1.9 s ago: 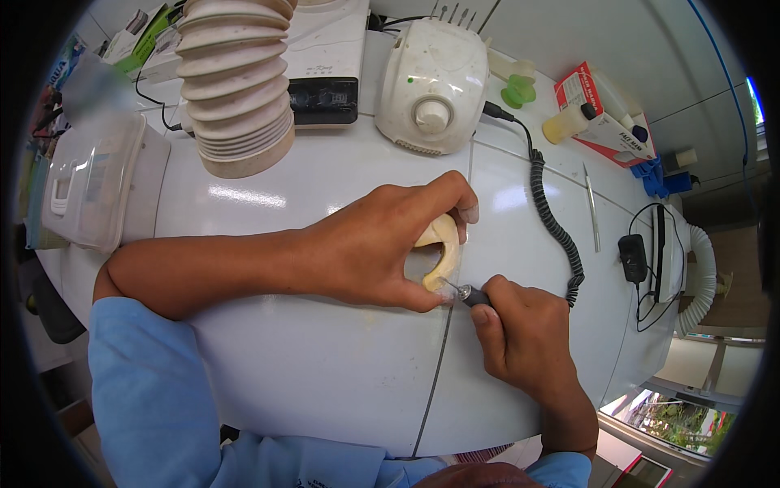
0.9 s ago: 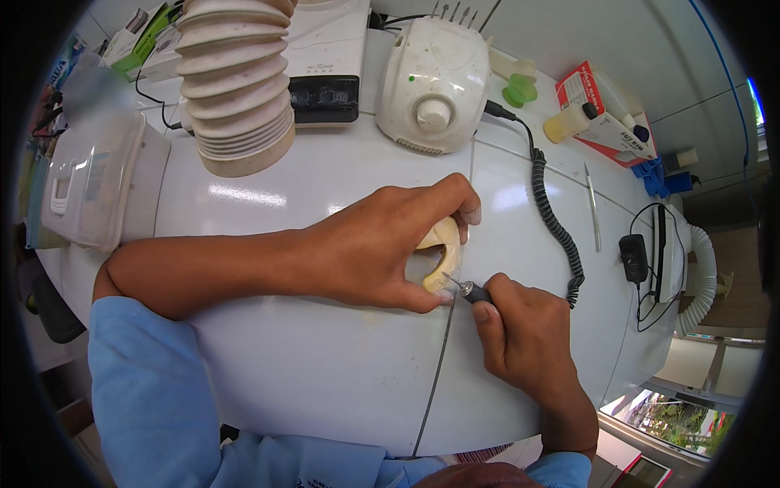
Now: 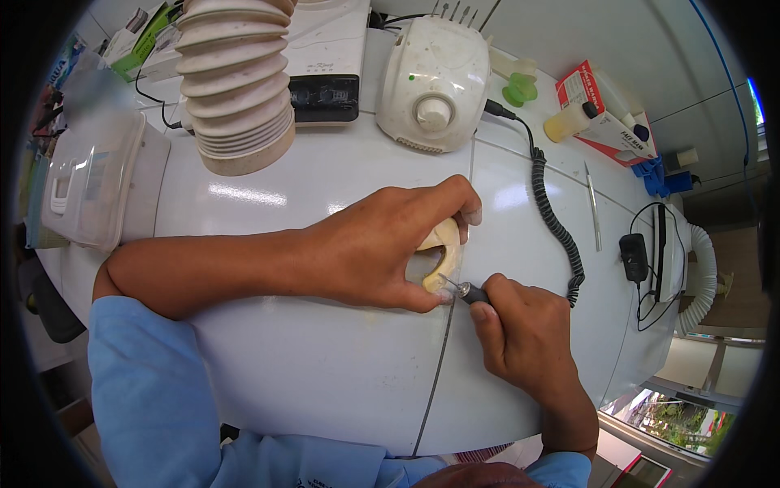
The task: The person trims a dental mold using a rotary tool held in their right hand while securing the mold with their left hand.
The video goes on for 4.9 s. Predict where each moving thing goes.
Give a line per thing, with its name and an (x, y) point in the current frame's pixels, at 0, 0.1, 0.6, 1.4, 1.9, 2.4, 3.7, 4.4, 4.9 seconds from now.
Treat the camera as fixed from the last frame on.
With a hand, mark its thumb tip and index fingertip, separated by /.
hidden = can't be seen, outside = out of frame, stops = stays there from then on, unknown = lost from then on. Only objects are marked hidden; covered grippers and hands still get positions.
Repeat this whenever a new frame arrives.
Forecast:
yellow horseshoe-shaped dental mold: (450, 250) (450, 250) (448, 242) (447, 242) (447, 240) (446, 234) (454, 234) stops
dark rotary tool handpiece with coiled cord: (484, 291) (484, 291) (487, 290) (484, 287) (484, 290) (491, 290) (489, 273) stops
left hand: (439, 302)/(466, 224) (438, 302)/(467, 225) (444, 310)/(463, 224) (446, 309)/(454, 236) (448, 304)/(454, 236) (450, 297)/(459, 199) (439, 293)/(462, 200) stops

